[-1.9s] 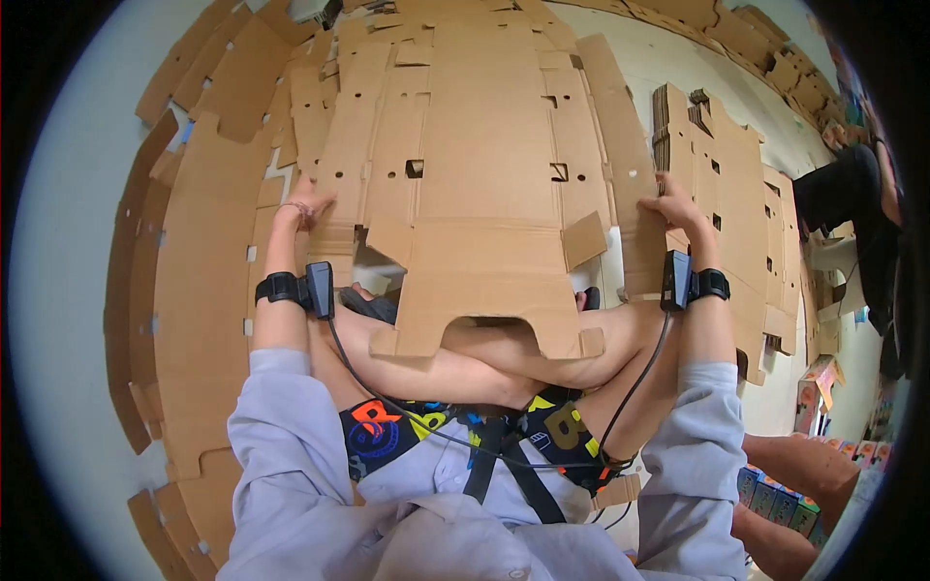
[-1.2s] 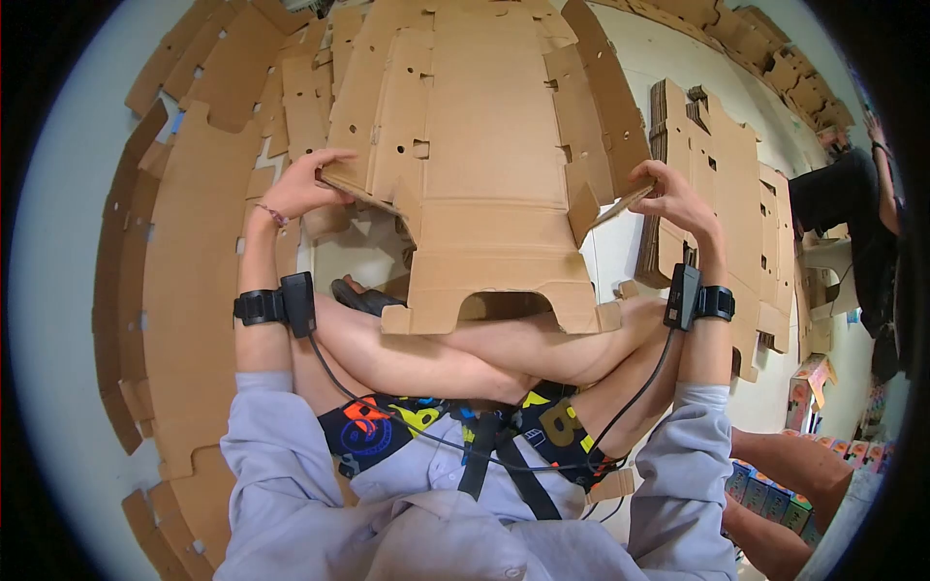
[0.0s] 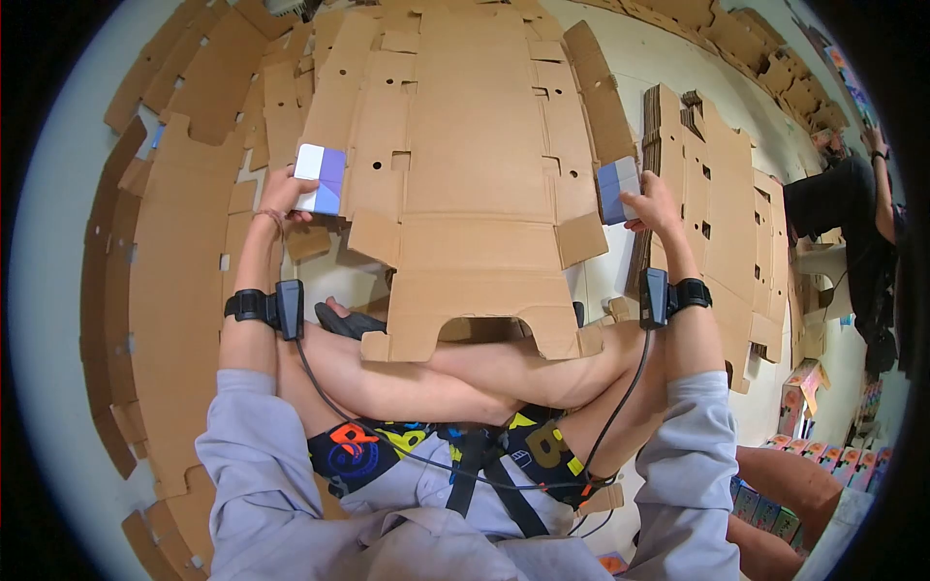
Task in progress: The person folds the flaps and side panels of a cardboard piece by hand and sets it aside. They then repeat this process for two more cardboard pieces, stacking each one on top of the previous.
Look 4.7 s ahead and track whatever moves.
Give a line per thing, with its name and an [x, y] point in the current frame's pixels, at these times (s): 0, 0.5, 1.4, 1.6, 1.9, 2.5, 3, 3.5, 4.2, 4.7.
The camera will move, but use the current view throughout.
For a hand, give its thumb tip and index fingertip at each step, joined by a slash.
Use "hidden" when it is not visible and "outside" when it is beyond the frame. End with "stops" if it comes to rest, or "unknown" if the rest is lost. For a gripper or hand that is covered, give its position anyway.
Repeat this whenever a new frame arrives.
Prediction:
die-cut cardboard box blank: [474, 145] [471, 145] [443, 139] [437, 137] [438, 141] [433, 144] [427, 147] [432, 144] [435, 156] [444, 144]
left hand: [315, 184]/[313, 179] [365, 175]/[349, 134] [303, 161]/[297, 133] [329, 168]/[317, 131] [369, 170]/[345, 142] [379, 168]/[351, 145] [382, 168]/[359, 143] [381, 164]/[361, 137] [381, 176]/[362, 147] [338, 159]/[323, 161]
right hand: [622, 192]/[633, 185] [588, 186]/[597, 149] [583, 150]/[588, 131] [560, 160]/[566, 127] [533, 168]/[542, 129] [487, 152]/[528, 132] [484, 151]/[518, 127] [504, 144]/[527, 121] [508, 161]/[530, 136] [560, 139]/[560, 138]

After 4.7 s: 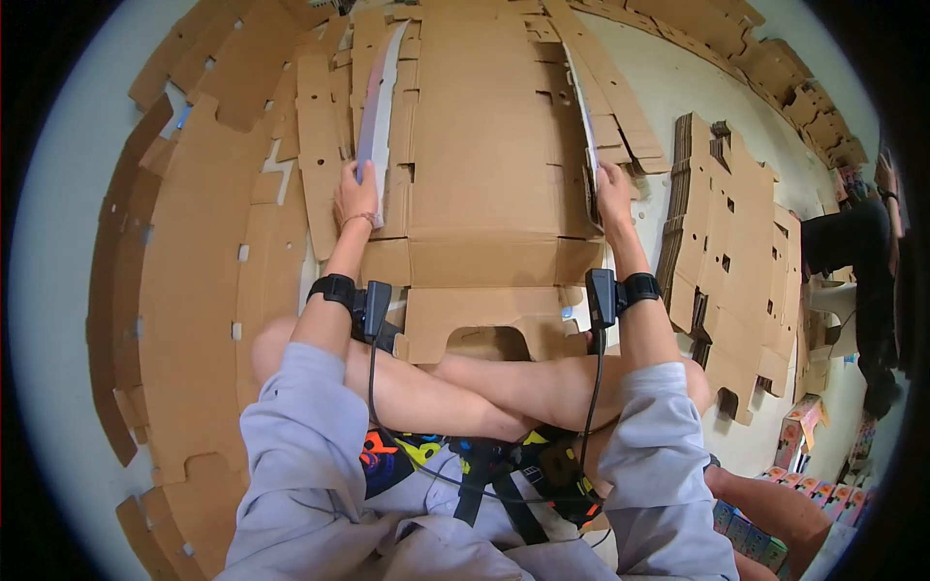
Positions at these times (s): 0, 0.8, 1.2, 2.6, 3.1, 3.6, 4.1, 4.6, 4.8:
die-cut cardboard box blank: [482, 157] [482, 139] [535, 39] [500, 121] [510, 105] [511, 116] [506, 121] [508, 120] [506, 108]
left hand: [373, 161]/[355, 161] [327, 167]/[332, 160] [170, 188]/[191, 166] [434, 263]/[423, 235] [391, 160]/[420, 157] [423, 183]/[422, 169] [456, 213]/[448, 209] [438, 159]/[427, 191] [438, 145]/[426, 172]
right hand: [598, 164]/[597, 162] [633, 157]/[628, 153] [749, 129]/[740, 108] [566, 265]/[575, 251] [653, 190]/[617, 189] [595, 194]/[594, 179] [578, 193]/[582, 223] [579, 188]/[581, 220] [573, 166]/[575, 196]

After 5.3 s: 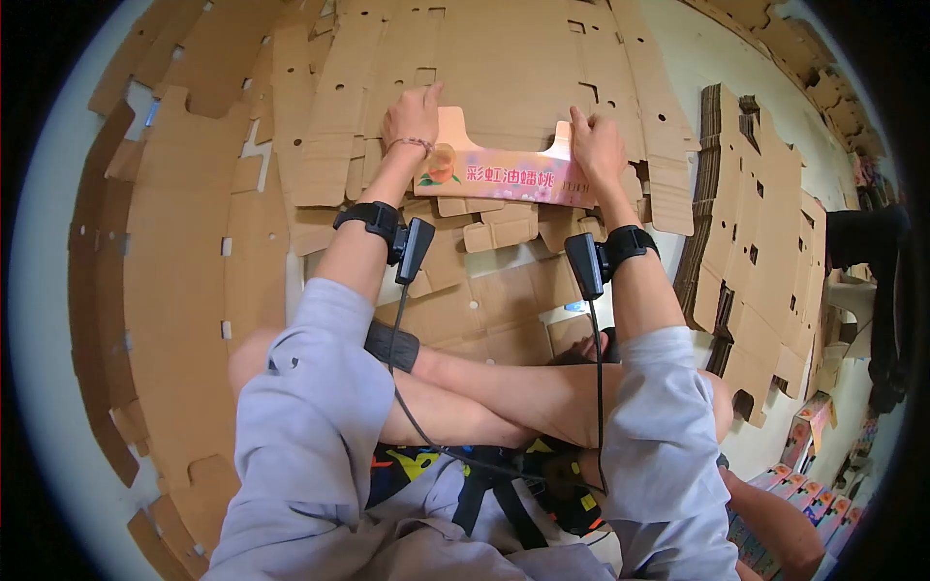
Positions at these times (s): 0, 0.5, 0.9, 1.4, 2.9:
left hand: [437, 84]/[435, 96] [441, 83]/[432, 96] [449, 88]/[438, 96] [456, 90]/[445, 79] [503, 141]/[491, 104]
right hand: [575, 111]/[585, 128] [579, 109]/[590, 110] [576, 105]/[581, 123] [570, 109]/[587, 101] [529, 162]/[562, 125]

